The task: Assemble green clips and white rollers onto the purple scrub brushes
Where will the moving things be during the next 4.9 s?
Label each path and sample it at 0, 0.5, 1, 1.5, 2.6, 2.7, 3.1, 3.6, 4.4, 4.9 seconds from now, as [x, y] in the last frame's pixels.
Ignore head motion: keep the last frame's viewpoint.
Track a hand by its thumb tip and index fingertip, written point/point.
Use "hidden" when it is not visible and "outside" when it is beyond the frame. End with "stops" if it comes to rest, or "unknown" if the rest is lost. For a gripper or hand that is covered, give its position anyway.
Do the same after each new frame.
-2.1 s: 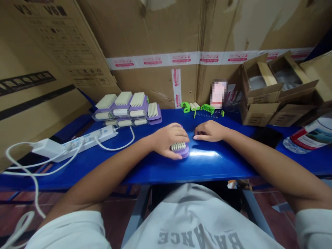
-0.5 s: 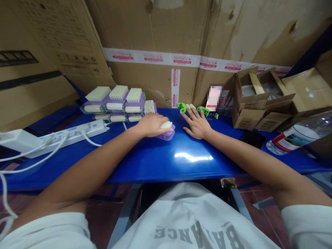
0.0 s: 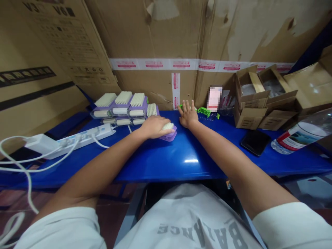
purple scrub brush with white bristles: [168, 131] [168, 131] [169, 131] [168, 131] [165, 130] [164, 131] [164, 131] [165, 130] [180, 133] [173, 127]
green plastic clip: [181, 107] [180, 108] [179, 109] [180, 117] [208, 127] [209, 127] [214, 127] [212, 127] [194, 134] [197, 129]
left hand: [173, 131]/[167, 126] [173, 131]/[168, 126] [173, 131]/[167, 126] [174, 131]/[167, 126] [163, 142]/[168, 123] [163, 141]/[168, 124] [161, 140]/[168, 121] [161, 139]/[167, 119] [177, 144]/[182, 125] [171, 135]/[172, 119]
right hand: [179, 117]/[177, 106] [178, 115]/[178, 106] [177, 115]/[177, 113] [180, 124]/[181, 123] [206, 136]/[207, 121] unknown

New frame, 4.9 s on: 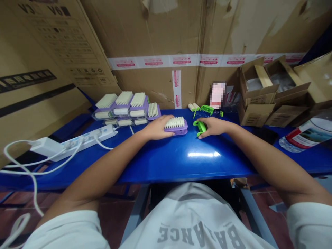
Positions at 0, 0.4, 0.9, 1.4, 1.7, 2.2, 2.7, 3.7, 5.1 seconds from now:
purple scrub brush with white bristles: [175, 126] [177, 128] [178, 129] [181, 130] [182, 130] [180, 132] [178, 129] stops
green plastic clip: [200, 128] [191, 132] [192, 132] [190, 138] [199, 133] [196, 133] [206, 127] stops
left hand: [174, 135]/[175, 117] [174, 137]/[177, 118] [173, 140]/[175, 116] [174, 142]/[177, 117] [174, 142]/[178, 117] [173, 144]/[179, 120] [173, 141]/[176, 117] [174, 143]/[178, 119] [176, 142]/[178, 117]
right hand: [198, 139]/[194, 123] [192, 140]/[189, 128] [190, 140]/[190, 128] [189, 140]/[189, 130] [198, 141]/[195, 131] [192, 145]/[189, 132] [205, 137]/[202, 126] [203, 138]/[200, 128] [201, 140]/[201, 126]

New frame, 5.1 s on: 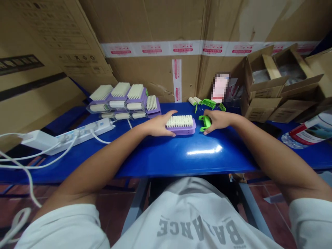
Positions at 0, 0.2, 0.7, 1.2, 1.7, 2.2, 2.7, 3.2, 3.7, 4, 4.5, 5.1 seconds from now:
purple scrub brush with white bristles: [181, 124] [183, 124] [180, 126] [179, 124] [184, 128] [182, 127] [179, 125] [181, 126] [182, 127] [183, 126] [174, 119] [181, 117]
green plastic clip: [206, 123] [197, 127] [202, 125] [205, 123] [202, 125] [199, 127] [202, 124] [201, 127] [200, 128] [199, 125] [200, 123] [205, 125]
left hand: [176, 137]/[178, 111] [177, 137]/[180, 112] [175, 138]/[178, 112] [174, 137]/[178, 111] [176, 139]/[181, 113] [175, 139]/[179, 112] [174, 138]/[178, 112] [174, 138]/[178, 112] [175, 139]/[180, 112] [176, 138]/[178, 110] [163, 127]/[167, 108] [167, 124]/[176, 94]
right hand: [201, 136]/[202, 121] [195, 138]/[195, 122] [200, 137]/[199, 122] [200, 136]/[200, 121] [197, 140]/[195, 124] [197, 140]/[195, 123] [198, 137]/[198, 122] [201, 139]/[199, 123] [199, 141]/[196, 124] [194, 138]/[192, 120] [202, 130]/[197, 116] [200, 120]/[186, 104]

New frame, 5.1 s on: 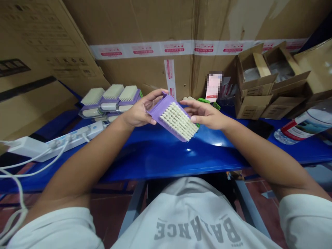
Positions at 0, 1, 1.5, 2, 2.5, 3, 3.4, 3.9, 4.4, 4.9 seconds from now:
purple scrub brush with white bristles: [174, 118] [195, 103] [191, 114] [197, 106] [195, 105] [196, 96] [191, 115] [197, 107] [197, 109] [195, 113]
green plastic clip: [198, 125] [198, 125] [198, 125] [192, 130] [190, 129] [191, 130] [191, 130] [192, 132] [188, 132] [188, 132]
left hand: [158, 125]/[168, 95] [188, 114]/[188, 102] [188, 125]/[186, 108] [189, 139]/[187, 113] [185, 134]/[187, 105] [190, 111]/[189, 96] [186, 122]/[185, 113] [185, 138]/[189, 113] [188, 132]/[188, 109] [189, 126]/[189, 115]
right hand: [192, 121]/[179, 104] [200, 110]/[194, 99] [199, 118]/[195, 109] [204, 109]/[197, 99] [202, 109]/[195, 98] [203, 102]/[197, 91] [198, 120]/[192, 112] [203, 114]/[198, 103] [203, 116]/[198, 104] [201, 122]/[197, 109]

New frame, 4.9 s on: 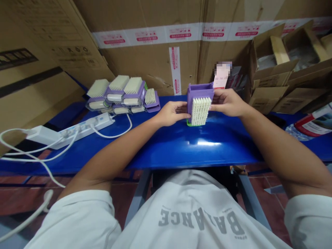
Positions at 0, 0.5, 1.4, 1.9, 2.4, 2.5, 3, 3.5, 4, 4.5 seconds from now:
purple scrub brush with white bristles: [200, 105] [198, 110] [202, 103] [212, 87] [207, 93] [207, 93] [200, 101] [197, 109] [184, 92] [187, 93]
green plastic clip: [190, 124] [187, 122] [180, 119] [195, 122] [194, 122] [193, 123] [193, 123] [193, 123] [198, 116] [191, 120]
left hand: [193, 119]/[194, 108] [189, 125]/[192, 112] [183, 113]/[195, 112] [190, 127]/[192, 120] [188, 120]/[190, 115] [187, 118]/[190, 109] [193, 109]/[193, 95] [192, 119]/[190, 107] [179, 98]/[177, 96] [182, 101]/[180, 92]
right hand: [206, 115]/[202, 101] [205, 118]/[200, 107] [210, 111]/[203, 96] [219, 99]/[214, 87] [213, 101]/[208, 90] [214, 100]/[207, 90] [206, 108]/[199, 96] [204, 116]/[197, 107] [203, 122]/[197, 112] [203, 114]/[198, 94]

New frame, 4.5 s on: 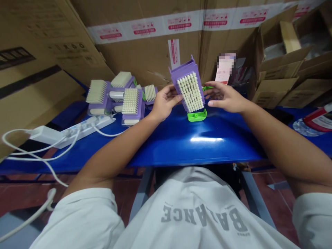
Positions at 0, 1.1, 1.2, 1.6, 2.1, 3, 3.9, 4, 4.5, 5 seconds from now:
purple scrub brush with white bristles: [189, 88] [204, 96] [203, 101] [202, 100] [204, 94] [222, 66] [220, 68] [220, 69] [225, 64] [232, 52]
green plastic clip: [197, 116] [197, 116] [197, 116] [187, 112] [187, 108] [192, 114] stops
purple scrub brush with white roller: [132, 105] [132, 105] [132, 105] [132, 105] [132, 105] [133, 94] [147, 79] [149, 78] [146, 79] [141, 79]
left hand: [184, 97]/[181, 87] [195, 105]/[194, 90] [195, 109]/[194, 94] [193, 121]/[194, 100] [197, 119]/[193, 115] [154, 113]/[139, 94] unknown
right hand: [206, 110]/[200, 89] [207, 113]/[201, 103] [205, 115]/[200, 107] [206, 115]/[200, 106] [209, 111]/[204, 104] [218, 89]/[216, 81] [217, 91]/[216, 81] [216, 91]/[216, 81] [222, 86]/[218, 77] [227, 79]/[225, 74]

